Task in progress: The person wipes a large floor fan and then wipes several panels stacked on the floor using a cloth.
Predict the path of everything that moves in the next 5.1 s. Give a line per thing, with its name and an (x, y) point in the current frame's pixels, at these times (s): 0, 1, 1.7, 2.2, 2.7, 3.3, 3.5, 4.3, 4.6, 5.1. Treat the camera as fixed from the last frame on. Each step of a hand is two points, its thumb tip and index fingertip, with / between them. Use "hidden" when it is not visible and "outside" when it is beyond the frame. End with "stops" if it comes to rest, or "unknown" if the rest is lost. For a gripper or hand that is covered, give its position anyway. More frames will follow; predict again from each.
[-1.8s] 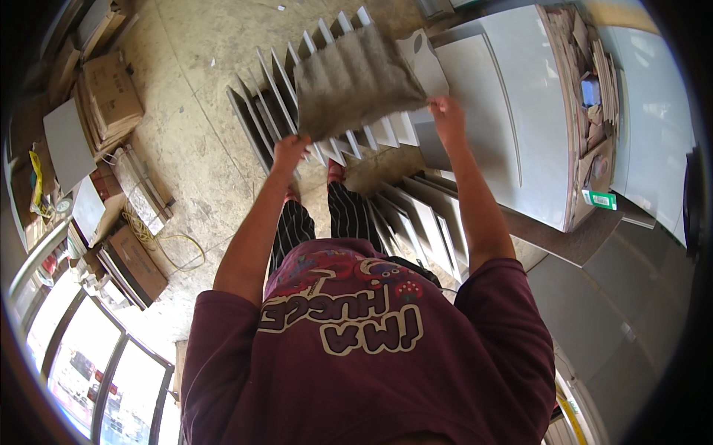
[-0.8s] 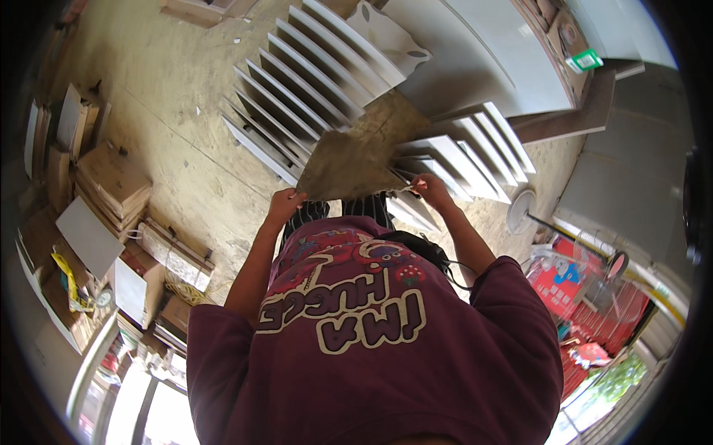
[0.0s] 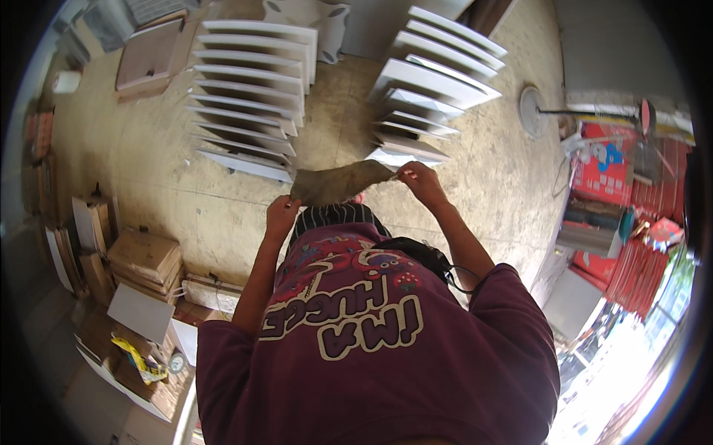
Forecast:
gray-brown cloth: (340, 182) (433, 209) (427, 206) (464, 239) (478, 245) (485, 249) (481, 245) (439, 190) (428, 210) (425, 223)
left hand: (299, 201)/(294, 201) (423, 195)/(417, 190) (429, 171)/(421, 171) (462, 239)/(460, 234) (475, 254)/(478, 247) (479, 253)/(485, 248) (475, 247)/(480, 239) (408, 191)/(402, 180) (401, 220)/(392, 212) (402, 242)/(395, 236)
right hand: (403, 175)/(401, 173) (437, 236)/(435, 230) (424, 254)/(423, 248) (470, 248)/(473, 241) (480, 257)/(483, 251) (486, 260)/(491, 256) (487, 253)/(495, 249) (469, 193)/(475, 186) (459, 200)/(454, 189) (451, 205)/(445, 200)

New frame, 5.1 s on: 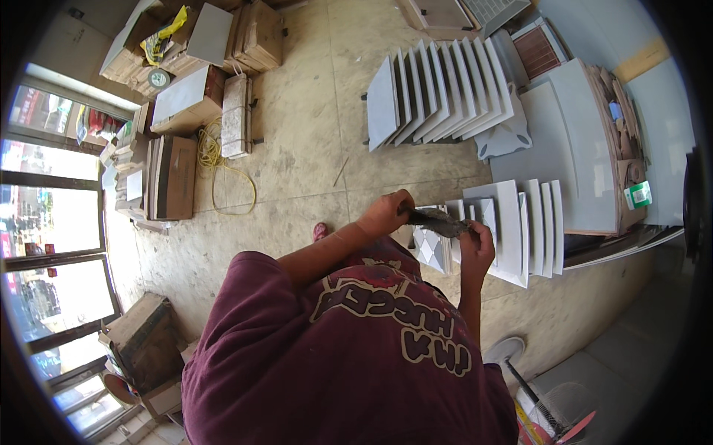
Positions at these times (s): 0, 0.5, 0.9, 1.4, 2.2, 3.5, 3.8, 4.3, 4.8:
gray-brown cloth: (437, 222) (376, 225) (331, 245) (299, 236) (292, 127) (270, 32) (274, 12) (271, 5) outside
left hand: (405, 215)/(409, 206) (357, 233)/(358, 218) (332, 255)/(336, 235) (304, 245)/(304, 234) (290, 140)/(293, 137) (237, 62)/(239, 60) (245, 43)/(246, 43) (249, 40)/(248, 39) (245, 33)/(245, 32)
right hand: (465, 233)/(469, 224) (404, 227)/(404, 218) (343, 247)/(337, 239) (306, 241)/(297, 232) (295, 125)/(291, 120) outside outside outside outside

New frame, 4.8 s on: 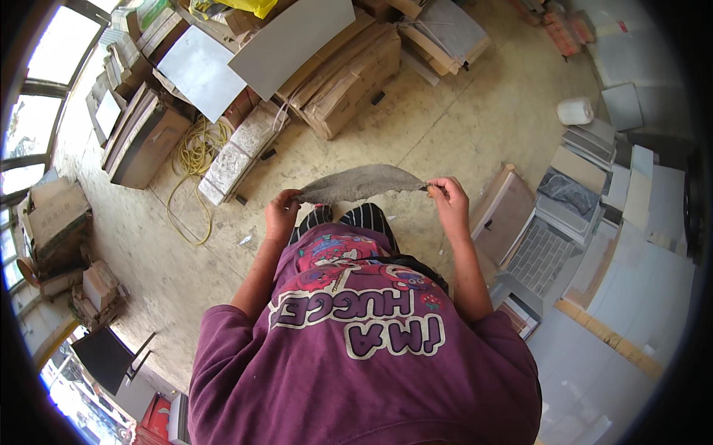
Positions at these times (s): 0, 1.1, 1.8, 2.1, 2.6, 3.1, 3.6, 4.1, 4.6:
gray-brown cloth: (362, 181) (333, 101) (266, 38) (281, 52) (293, 26) outside (294, 26) (286, 38) (325, 15)
left hand: (295, 202)/(297, 193) (282, 138)/(282, 132) (227, 76)/(226, 72) (242, 85)/(241, 81) (242, 67)/(240, 65) (296, 14)/(295, 13) (248, 63)/(245, 61) (237, 67)/(235, 66) (294, 39)/(294, 38)
right hand: (433, 188)/(432, 184) (389, 70)/(385, 69) (310, 7)/(309, 8) (312, 19)/(311, 19) (310, 3)/(309, 3) outside (310, 0)/(309, 0) (306, 8)/(304, 8) outside

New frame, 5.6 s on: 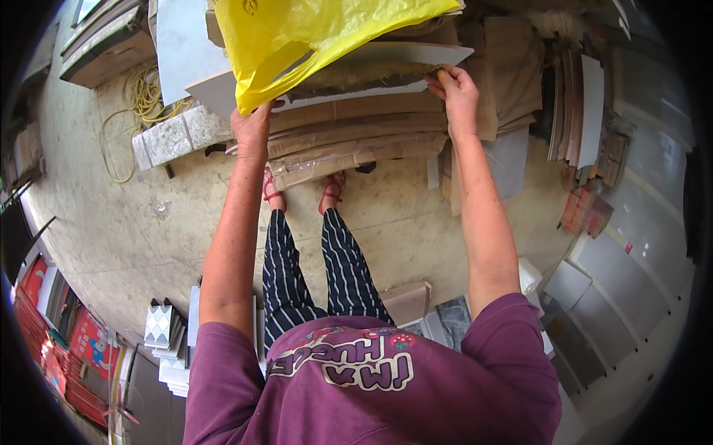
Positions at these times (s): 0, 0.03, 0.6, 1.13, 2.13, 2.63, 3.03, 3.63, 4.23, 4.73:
gray-brown cloth: (359, 79) (358, 79) (304, 91) (239, 149) (248, 146) (272, 151) (271, 152) (265, 88) (403, 60) (370, 62)
yellow plastic bag: (312, 39) (312, 39) (312, 39) outside outside hidden hidden hidden outside hidden
left hand: (268, 92)/(264, 83) (267, 93)/(262, 83) (208, 125)/(208, 113) (237, 176)/(236, 167) (245, 171)/(245, 160) (262, 190)/(260, 177) (219, 172)/(217, 161) (186, 97)/(187, 86) (339, 58)/(339, 42) (325, 88)/(311, 49)
right hand: (441, 70)/(438, 66) (441, 70)/(438, 66) (397, 73)/(396, 65) (255, 40)/(280, 1) (387, 7)/outside (288, 176)/(300, 139) (330, 143)/(323, 134) (352, 68)/(354, 64) (478, 52)/(481, 48) (425, 58)/(438, 44)

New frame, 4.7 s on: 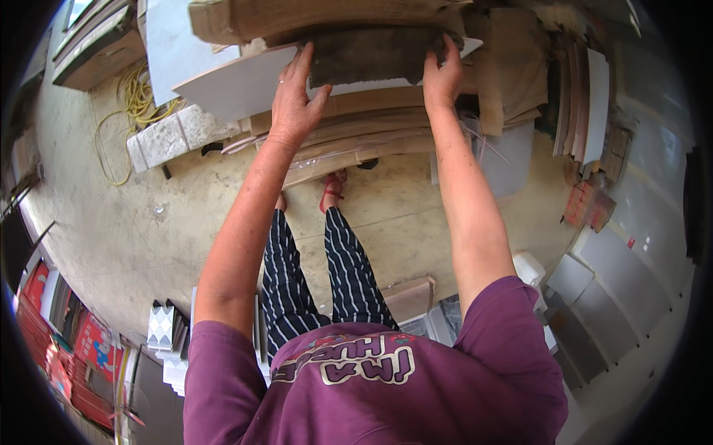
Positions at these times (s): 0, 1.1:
gray-brown cloth: (373, 56) (295, 94)
left hand: (324, 85)/(308, 43) (259, 113)/(237, 98)
right hand: (432, 52)/(446, 36) (353, 84)/(353, 77)

